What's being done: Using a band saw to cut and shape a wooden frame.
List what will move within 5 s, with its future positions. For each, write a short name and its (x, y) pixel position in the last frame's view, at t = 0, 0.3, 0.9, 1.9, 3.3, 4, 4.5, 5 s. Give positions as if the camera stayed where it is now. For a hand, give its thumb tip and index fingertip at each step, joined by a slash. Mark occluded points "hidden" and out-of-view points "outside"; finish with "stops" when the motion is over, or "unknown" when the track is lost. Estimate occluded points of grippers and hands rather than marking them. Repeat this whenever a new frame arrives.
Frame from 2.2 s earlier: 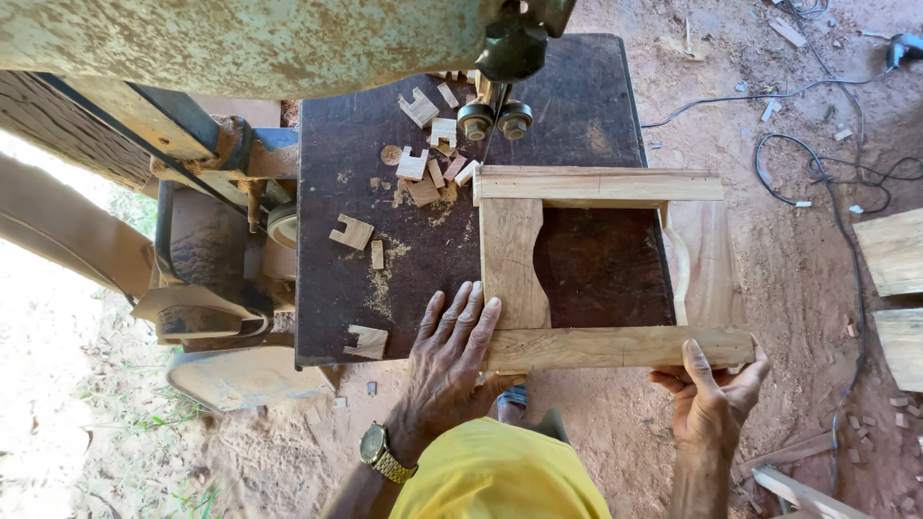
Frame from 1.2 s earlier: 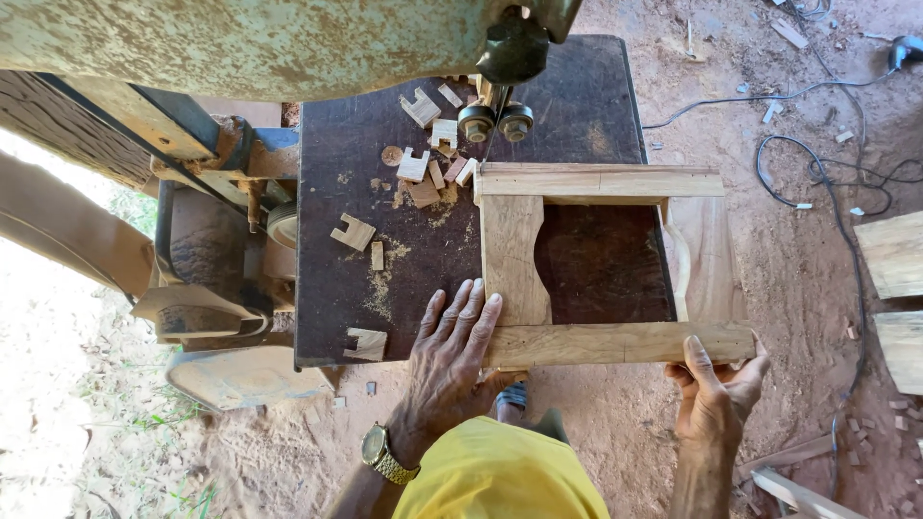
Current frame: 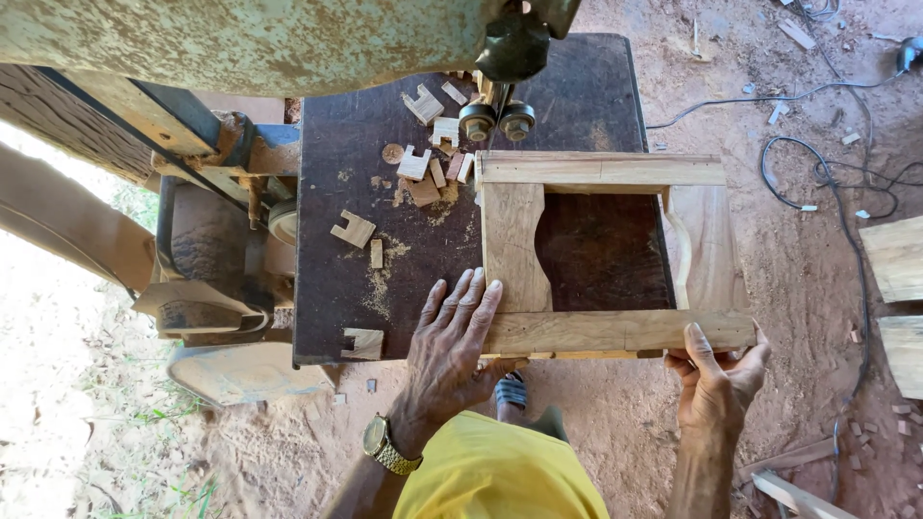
rectangular wooden frame: (607, 252) (607, 250) (610, 242) (610, 185) (605, 164) stops
left hand: (527, 363)/(498, 285) (528, 360)/(499, 284) (528, 352)/(496, 282) (615, 253)/(622, 215) (614, 249)/(624, 203) (614, 244)/(625, 199) stops
right hand: (700, 332)/(738, 318) (699, 330)/(737, 314) (698, 321)/(737, 303) (698, 263)/(732, 245) (701, 231)/(755, 226) (702, 227)/(753, 225) (692, 226)/(758, 221) (691, 224)/(749, 223)

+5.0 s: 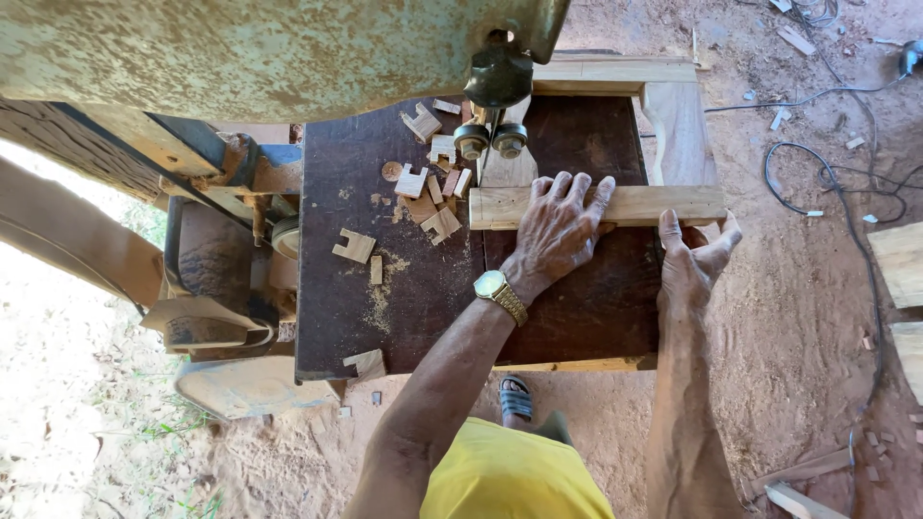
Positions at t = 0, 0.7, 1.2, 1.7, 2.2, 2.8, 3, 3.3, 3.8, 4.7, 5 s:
rectangular wooden frame: (591, 144) (592, 141) (591, 138) (591, 134) (591, 131) (591, 131) (591, 130) (589, 127) (589, 123) (593, 123) (601, 129)
left hand: (597, 221)/(607, 177) (597, 220)/(606, 177) (595, 217)/(606, 176) (598, 219)/(607, 173) (600, 214)/(606, 169) (599, 214)/(604, 168) (597, 214)/(604, 166) (597, 212)/(603, 165) (596, 209)/(601, 163) (595, 205)/(599, 160) (607, 230)/(604, 176)
right hand: (673, 205)/(729, 205) (673, 208)/(728, 206) (673, 205)/(726, 203) (672, 202)/(724, 202) (670, 195)/(722, 196) (669, 194)/(719, 196) (668, 193)/(719, 195) (667, 191)/(718, 194) (666, 190)/(716, 192) (662, 183)/(712, 189) (688, 208)/(713, 218)

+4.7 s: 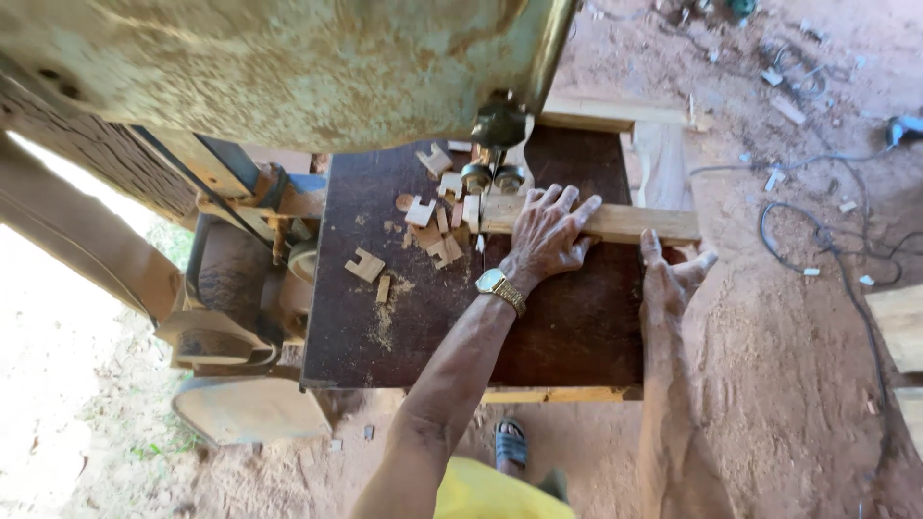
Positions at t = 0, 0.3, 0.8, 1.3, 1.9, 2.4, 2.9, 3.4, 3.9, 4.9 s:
rectangular wooden frame: (588, 170) (596, 175) (599, 329) (590, 348) (582, 336) (580, 334) (583, 331) (583, 329) stops
left hand: (591, 243)/(594, 203) (602, 266)/(598, 217) (574, 351)/(543, 311) (538, 372)/(508, 299) (524, 354)/(506, 290) (524, 352)/(504, 292) (526, 350)/(503, 290) (527, 346)/(505, 288) (525, 345)/(503, 289) (522, 339)/(500, 283)
right hand: (654, 225)/(700, 232) (678, 248)/(703, 259) (704, 389)/(704, 368) (664, 464)/(704, 434) (642, 467)/(682, 437) (642, 462)/(685, 431) (644, 459)/(685, 426) (644, 457)/(686, 424) (641, 458)/(682, 425) (640, 449)/(679, 417)

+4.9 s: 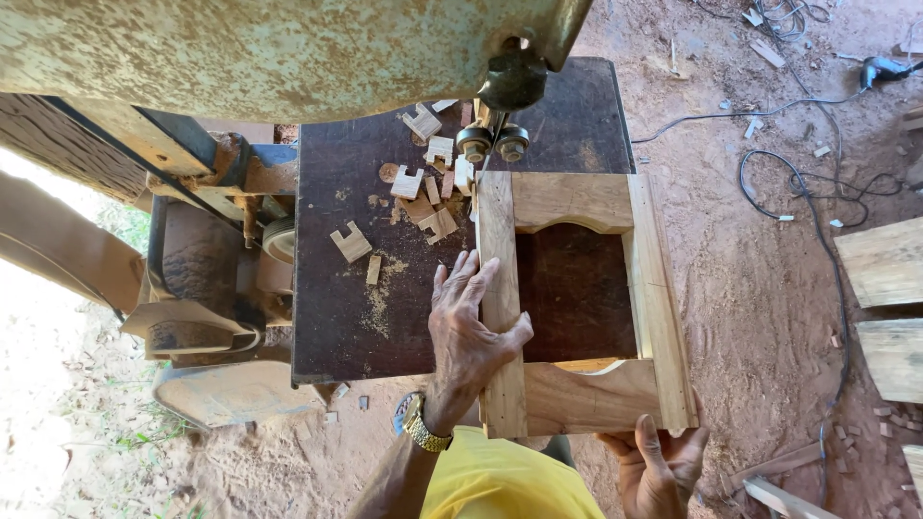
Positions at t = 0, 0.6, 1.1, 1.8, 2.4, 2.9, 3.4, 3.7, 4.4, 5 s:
rectangular wooden frame: (580, 298) (578, 293) (577, 287) (572, 278) (577, 207) (573, 177) (572, 166) (572, 164) stops
left hand: (520, 318)/(496, 260) (519, 313)/(490, 258) (517, 308)/(488, 260) (562, 349)/(536, 293) (630, 319)/(611, 266) (623, 278)/(611, 229) (617, 270)/(609, 223) (616, 267)/(610, 222) stops
right hand: (644, 425)/(682, 391) (644, 420)/(680, 384) (643, 414)/(683, 378) (637, 399)/(672, 366) (654, 321)/(683, 303) (635, 285)/(672, 260) (631, 275)/(671, 248) (630, 271)/(671, 245) stops

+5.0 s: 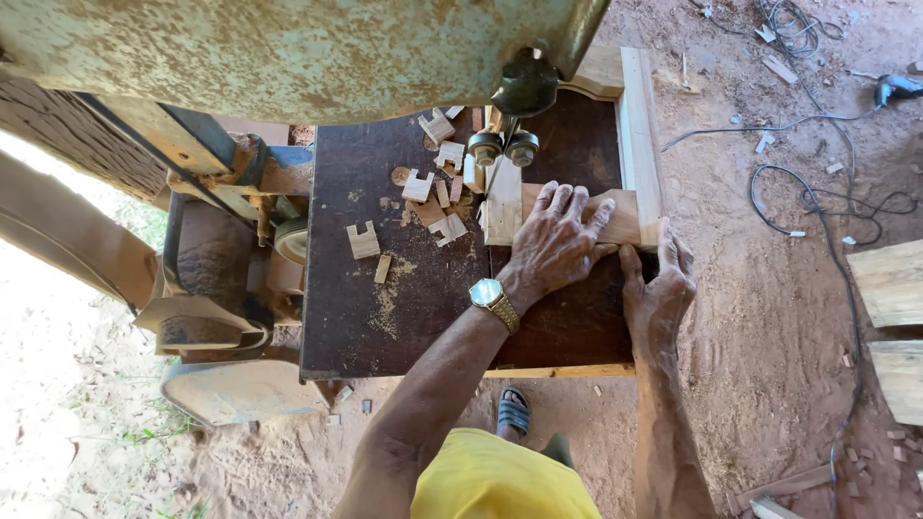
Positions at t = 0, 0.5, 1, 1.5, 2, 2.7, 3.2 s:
left hand: (608, 246)/(605, 203) (609, 244)/(606, 200) (609, 243)/(605, 199) (608, 240)/(603, 197) (606, 239)/(603, 195) (606, 233)/(601, 188) (609, 230)/(600, 180)
right hand: (621, 250)/(662, 228) (623, 247)/(663, 224) (622, 244)/(663, 221) (618, 241)/(660, 218) (618, 238)/(659, 216) (618, 233)/(659, 211) (616, 227)/(660, 212)

